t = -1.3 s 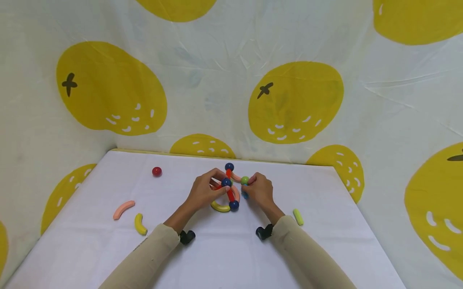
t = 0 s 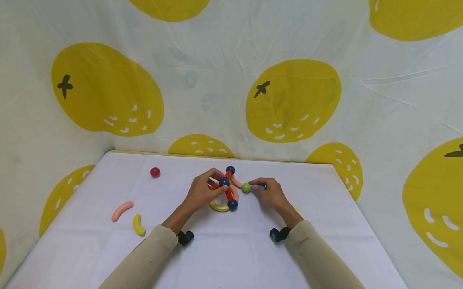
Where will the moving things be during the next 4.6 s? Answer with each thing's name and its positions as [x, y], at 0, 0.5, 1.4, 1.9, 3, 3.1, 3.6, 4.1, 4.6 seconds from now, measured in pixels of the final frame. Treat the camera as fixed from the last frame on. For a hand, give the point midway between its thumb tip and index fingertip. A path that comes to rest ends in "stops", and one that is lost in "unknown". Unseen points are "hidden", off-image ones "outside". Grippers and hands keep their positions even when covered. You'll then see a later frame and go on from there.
light blue magnetic stick: [258, 187] [265, 191] [280, 198] [307, 212] stops
pink curved magnetic stick: [237, 183] [236, 182] [231, 177] stops
dark blue magnetic ball: [231, 170] [230, 170] [221, 172] stops
red magnetic stick: [229, 175] [228, 175] hidden hidden [214, 181] stops
dark blue magnetic ball: [224, 182] [224, 182] [225, 182] [225, 185] [231, 200] [232, 202] stops
red magnetic stick: [229, 194] [229, 194] [229, 194] [230, 197] [238, 212] [238, 214] stops
multicolored magnetic ring assembly: [221, 199] [221, 199] [222, 199] [222, 202] [229, 217] stops
left hand: [231, 184] [231, 183] [230, 184] [231, 187] [237, 203] [238, 204] [238, 204] [218, 174] [220, 170]
right hand: [257, 186] [254, 192] [279, 190] [307, 203] [300, 197] [295, 193] [266, 181] [246, 175] [236, 175]

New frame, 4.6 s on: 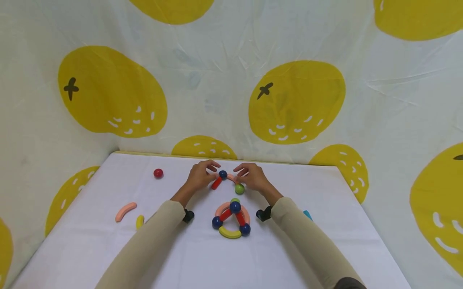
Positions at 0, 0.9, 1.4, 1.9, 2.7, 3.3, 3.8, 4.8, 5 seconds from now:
dark blue magnetic ball: [223, 174] [223, 176] [221, 176] [219, 171] [220, 168] [207, 168] [178, 175] [159, 181] [158, 180]
red magnetic stick: [216, 183] [217, 186] [219, 187] [223, 182] [227, 174] [230, 175] [235, 175] [275, 183] [287, 187]
left hand: [223, 172] [228, 176] [227, 176] [226, 171] [225, 168] [212, 168] [183, 176] [163, 182] [163, 182]
right hand: [238, 176] [233, 178] [235, 176] [234, 176] [231, 177] [234, 178] [239, 178] [280, 185] [292, 187]

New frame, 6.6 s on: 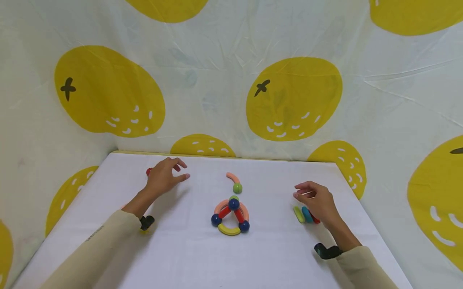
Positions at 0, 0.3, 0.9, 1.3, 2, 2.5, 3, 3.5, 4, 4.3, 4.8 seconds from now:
green magnetic ball: [237, 189] [237, 189] [237, 189] [236, 188] [226, 183] [226, 183] [209, 176] [181, 172] [171, 168] stops
left hand: [190, 173] [213, 176] [235, 185] [238, 187] [234, 184] [232, 185] [216, 177] [186, 174] [175, 167] [174, 166] [178, 164]
right hand: [301, 191] [279, 185] [253, 180] [245, 182] [241, 181] [240, 183] [240, 183] [240, 183] [239, 183] [241, 183] [243, 181]

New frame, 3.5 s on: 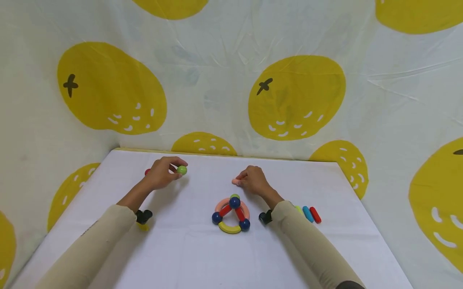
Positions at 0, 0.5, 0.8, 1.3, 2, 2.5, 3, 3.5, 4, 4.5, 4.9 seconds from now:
green magnetic ball: [182, 170] [172, 166] stops
pink curved magnetic stick: [237, 181] [237, 181] [237, 181] [238, 179] [237, 180] [236, 181] [230, 181] [213, 176] [183, 180] [135, 199] [125, 220]
left hand: [188, 172] [176, 165] [176, 164] [179, 162] [229, 175] [238, 182] [233, 183] [215, 179] [182, 186] [134, 203] [121, 225]
right hand: [241, 182] [240, 182] [243, 181] [245, 180] [246, 178] [248, 186] [242, 201] [237, 203] stops

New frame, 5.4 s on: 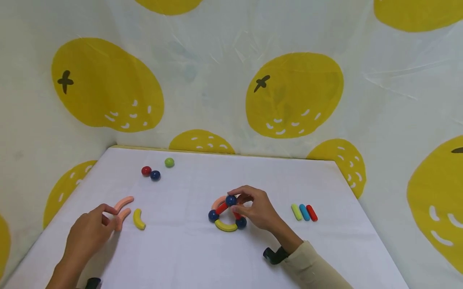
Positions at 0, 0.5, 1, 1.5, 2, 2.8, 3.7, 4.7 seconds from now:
dark blue magnetic ball: [231, 200] [231, 200] [231, 201] [231, 201] [225, 197] [213, 188] [170, 170] [171, 177]
left hand: [120, 217] [195, 203] [235, 203] [235, 203] [230, 199] [219, 190] [174, 172] [185, 176]

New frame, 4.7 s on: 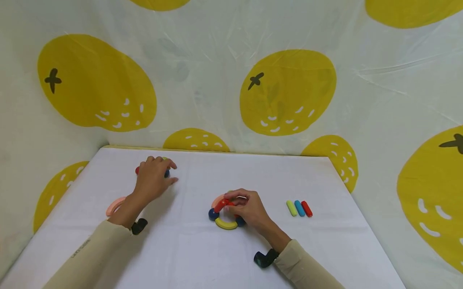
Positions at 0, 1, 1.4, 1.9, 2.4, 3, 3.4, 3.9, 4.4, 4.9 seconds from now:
red magnetic stick: [231, 203] [233, 205] [236, 206] [238, 208] [243, 204] [287, 194] [312, 198] [316, 206] stops
left hand: [180, 175] [230, 200] [231, 203] stops
right hand: [229, 203] [234, 204] [238, 208] [241, 212] [246, 207] [292, 197] [317, 202] [324, 210] [309, 197] [256, 196]

